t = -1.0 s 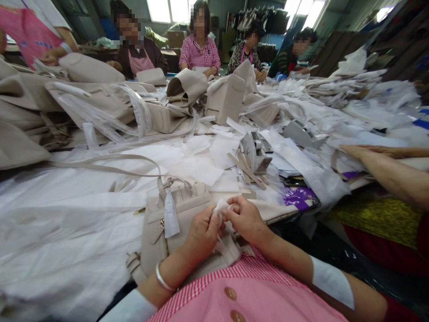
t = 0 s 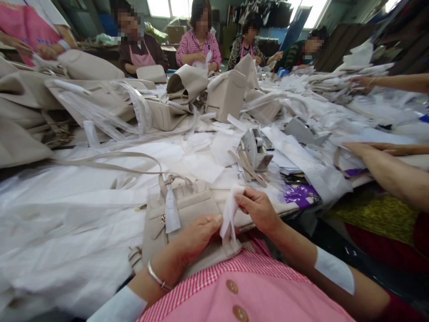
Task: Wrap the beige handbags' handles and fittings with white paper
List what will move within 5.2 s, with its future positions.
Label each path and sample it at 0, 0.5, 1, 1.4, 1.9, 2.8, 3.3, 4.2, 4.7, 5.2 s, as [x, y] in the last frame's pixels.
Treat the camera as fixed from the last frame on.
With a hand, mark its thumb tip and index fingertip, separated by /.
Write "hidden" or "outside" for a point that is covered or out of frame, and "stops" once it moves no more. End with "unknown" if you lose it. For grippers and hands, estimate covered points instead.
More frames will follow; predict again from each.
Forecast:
beige handbag: [184, 227] [184, 226] [184, 226] [185, 225] [190, 215] [184, 225] [182, 227] [184, 224] [184, 223] [183, 227]
white paper strip: [230, 213] [232, 213] [232, 210] [230, 208] [231, 208] [232, 205] [236, 202] [228, 204] [223, 207] [211, 207]
left hand: [224, 216]/[235, 233] [232, 222]/[235, 234] [230, 229]/[236, 236] [228, 219]/[231, 236] [229, 219]/[228, 235] [226, 222]/[224, 229] [228, 226]/[227, 215] [226, 218]/[232, 224] [223, 210]/[229, 231] [208, 213]/[209, 219]
right hand: [236, 196]/[239, 205] [237, 212]/[233, 214] [228, 213]/[230, 218] [238, 199]/[237, 197] unknown

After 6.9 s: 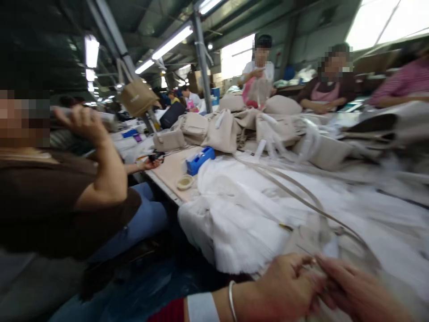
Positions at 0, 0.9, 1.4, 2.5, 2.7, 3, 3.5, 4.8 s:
beige handbag: [325, 259] outside outside outside outside outside outside outside
white paper strip: hidden outside [325, 269] [314, 280] [320, 282] [321, 284] [320, 275] [331, 276]
left hand: [328, 271]/[335, 283] [316, 256]/[311, 255] [305, 248]/[309, 252] [318, 271]/[285, 216] [308, 257]/[295, 229] [327, 267]/[332, 278] [329, 267]/[328, 293] [341, 288]/[330, 281]

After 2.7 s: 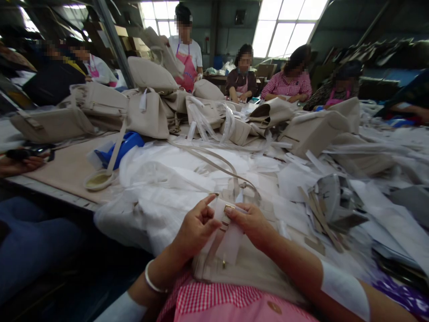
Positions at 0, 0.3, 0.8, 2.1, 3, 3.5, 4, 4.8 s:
beige handbag: [247, 255] [246, 256] [247, 254] [259, 242] hidden hidden [256, 238] [251, 246]
white paper strip: [227, 229] [227, 230] [226, 224] [236, 221] hidden hidden [233, 219] [243, 223]
left hand: [218, 215]/[214, 197] [228, 216]/[234, 223] [231, 215]/[231, 234] [239, 226]/[236, 225] unknown
right hand: [225, 208]/[226, 218] [226, 210]/[231, 221] [243, 226]/[233, 214] [331, 187]/[330, 185] [360, 219]/[360, 223] [366, 219]/[373, 223] [347, 219]/[351, 225] [241, 224]/[248, 232]

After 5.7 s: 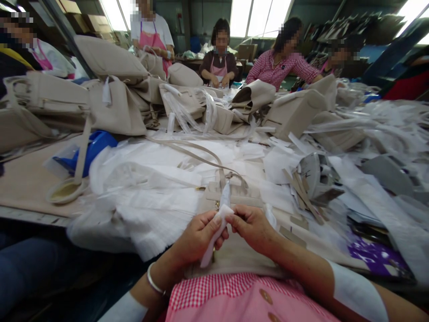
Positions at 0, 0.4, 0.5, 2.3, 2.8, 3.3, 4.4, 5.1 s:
beige handbag: [238, 240] [240, 243] [240, 243] [241, 232] [243, 232] [244, 231] [232, 227] [239, 229]
white paper strip: [217, 233] [222, 231] [221, 230] [215, 215] [216, 212] [217, 209] [219, 211] [215, 213]
left hand: [222, 216]/[229, 228] [227, 218]/[231, 230] [228, 220]/[232, 232] [209, 227]/[211, 230] unknown
right hand: [227, 217]/[233, 230] [227, 217]/[230, 223] [226, 215]/[233, 225] [315, 173]/[313, 170] [343, 176]/[340, 179] [315, 197]/[318, 205] [216, 225]/[217, 237] [211, 225]/[215, 235]

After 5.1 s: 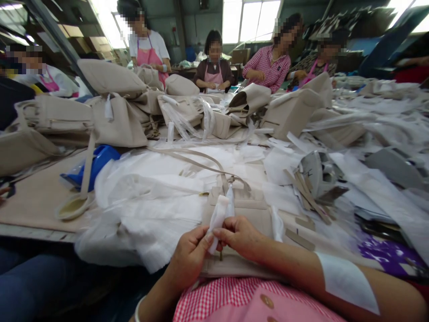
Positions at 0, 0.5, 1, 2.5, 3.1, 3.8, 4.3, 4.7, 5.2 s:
beige handbag: [243, 236] [249, 232] [239, 214] [256, 264] [253, 256] [256, 255] [255, 248] [252, 254] [250, 249]
white paper strip: [217, 221] [212, 230] [223, 210] [207, 238] stops
left hand: [214, 234]/[221, 242] [212, 231]/[216, 258] unknown
right hand: [214, 233]/[218, 244] [217, 253]/[231, 248] [229, 214]/[234, 215] [242, 186]/[233, 180] [250, 160]/[244, 155] [251, 155]/[246, 149] [267, 148]/[258, 148] [235, 183]/[223, 186] [251, 154]/[247, 153]

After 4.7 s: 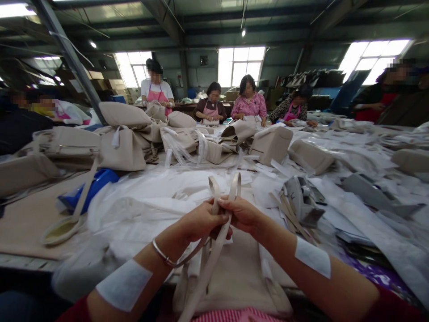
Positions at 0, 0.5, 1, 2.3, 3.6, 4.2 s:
beige handbag: [231, 270] [232, 267] [226, 271] [229, 263] [228, 258] [226, 258]
left hand: [233, 216]/[230, 223] [219, 241]/[221, 252] [220, 238]/[220, 246] [178, 206]/[177, 208] [166, 197]/[165, 199] [169, 193]/[170, 196]
right hand: [218, 203]/[209, 206] [235, 178]/[231, 177] [238, 180]/[225, 186] [223, 229]/[222, 231] stops

